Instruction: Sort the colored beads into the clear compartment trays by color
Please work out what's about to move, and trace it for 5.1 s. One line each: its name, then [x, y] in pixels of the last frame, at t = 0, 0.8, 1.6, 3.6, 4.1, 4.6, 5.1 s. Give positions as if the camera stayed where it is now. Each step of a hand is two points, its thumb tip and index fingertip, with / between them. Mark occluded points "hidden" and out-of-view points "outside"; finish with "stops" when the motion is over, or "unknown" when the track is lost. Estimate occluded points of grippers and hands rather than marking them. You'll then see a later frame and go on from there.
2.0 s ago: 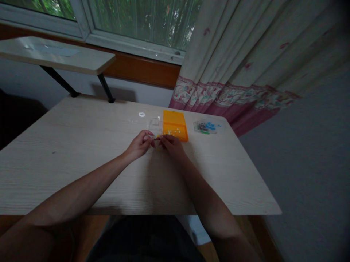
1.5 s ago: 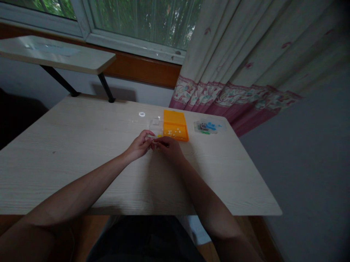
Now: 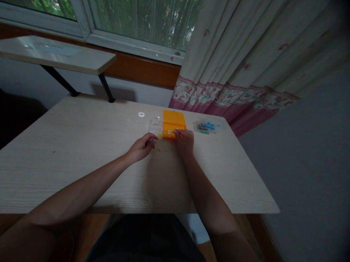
small red tweezers: [180, 134] [180, 134] [181, 134] [162, 143] [168, 136] stops
left hand: [155, 142]/[157, 140] [158, 152]/[160, 149] [157, 150]/[156, 149] unknown
right hand: [176, 131]/[174, 131] [177, 130]/[174, 131] [176, 130]/[173, 131] [158, 139]/[155, 137] [165, 132]/[164, 132] stops

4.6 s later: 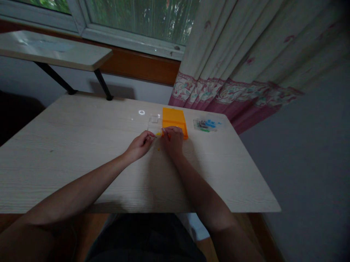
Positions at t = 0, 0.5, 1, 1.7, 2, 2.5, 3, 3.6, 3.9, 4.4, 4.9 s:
small red tweezers: [167, 135] [167, 136] [166, 136] [158, 143] [158, 143] [159, 143] [160, 142] [166, 135] stops
left hand: [153, 141]/[155, 138] [158, 151]/[159, 150] [155, 144]/[155, 145] [151, 134]/[150, 141] [151, 134]/[149, 142] [151, 134]/[149, 142] [152, 135]/[152, 142] [154, 142]/[155, 146] [156, 147]/[154, 150] [157, 150]/[158, 147] [158, 151]/[158, 151]
right hand: [164, 130]/[163, 131] [163, 131]/[162, 132] [163, 131]/[161, 132] [152, 140]/[151, 138] [152, 140]/[151, 139] [153, 140]/[152, 139] [154, 139]/[152, 138] [162, 131]/[161, 130] stops

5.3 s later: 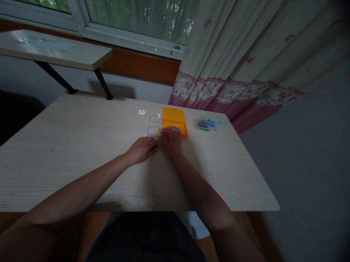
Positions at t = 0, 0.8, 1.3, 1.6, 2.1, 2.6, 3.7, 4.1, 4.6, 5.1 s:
small red tweezers: [166, 135] [159, 142] [159, 142] [162, 139] [167, 133] [167, 134] [174, 135] [173, 135] [172, 135] hidden
left hand: [157, 149]/[156, 149] [150, 132]/[150, 139] [152, 134]/[150, 141] [151, 132]/[151, 141] [151, 134]/[151, 142] [151, 133]/[151, 142] [155, 137]/[148, 110] [154, 137]/[150, 110] [153, 133]/[153, 107] [154, 136]/[157, 120]
right hand: [161, 131]/[160, 131] [153, 139]/[151, 137] [153, 139]/[151, 139] [156, 135]/[154, 135] [163, 129]/[163, 130] [163, 130]/[162, 129] [171, 126]/[170, 137] [170, 126]/[169, 137] [168, 126]/[167, 136] [162, 131]/[161, 123]

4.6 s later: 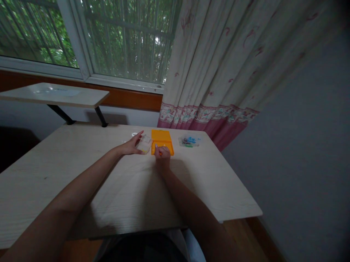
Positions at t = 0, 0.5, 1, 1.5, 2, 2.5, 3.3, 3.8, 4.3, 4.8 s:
orange hinged plastic box: [162, 142] [162, 142] [162, 142] [162, 143] [161, 143] [161, 148] stops
clear box of yellow beads: [144, 145] [145, 149] stops
clear box of blue beads: [189, 140] [189, 140] [189, 140] [189, 140] [189, 140] [189, 140] [191, 140] [182, 139] [161, 145] [161, 145]
left hand: [143, 154]/[143, 131] [145, 156]/[147, 142] [146, 156]/[148, 147] stops
right hand: [156, 146]/[156, 155] [152, 151]/[150, 144] [149, 156]/[146, 151] [170, 135]/[172, 130] [166, 138]/[165, 136] [171, 154]/[165, 148] [194, 148]/[194, 132] [183, 145]/[183, 132] [177, 143]/[178, 129] [187, 145]/[189, 138]

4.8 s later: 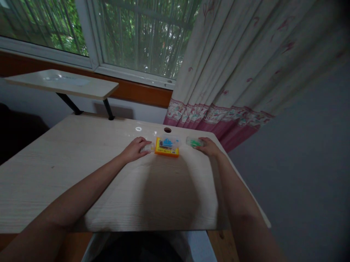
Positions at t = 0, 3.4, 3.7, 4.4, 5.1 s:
orange hinged plastic box: [167, 149] hidden [207, 150] stops
clear box of yellow beads: [149, 148] hidden [219, 137] stops
clear box of blue beads: [168, 143] hidden [211, 145] stops
clear box of green beads: [195, 143] hidden [215, 141] stops
left hand: [150, 152]/[152, 143] [147, 138]/[149, 137] [157, 149]/[154, 139] [142, 170]/[142, 153] [141, 168]/[142, 153]

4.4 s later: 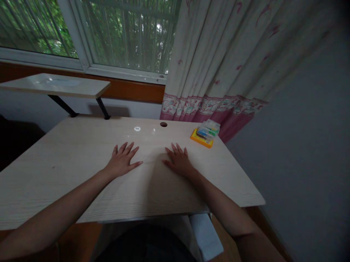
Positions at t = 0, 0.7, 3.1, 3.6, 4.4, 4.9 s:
orange hinged plastic box: [202, 140] [202, 140] hidden hidden [144, 150] [144, 150]
clear box of yellow beads: [212, 125] [212, 125] hidden hidden [152, 131] [143, 140]
clear box of blue beads: [205, 135] [205, 135] hidden hidden [152, 142] [152, 142]
clear box of green beads: [209, 130] [209, 130] hidden hidden [153, 137] [153, 137]

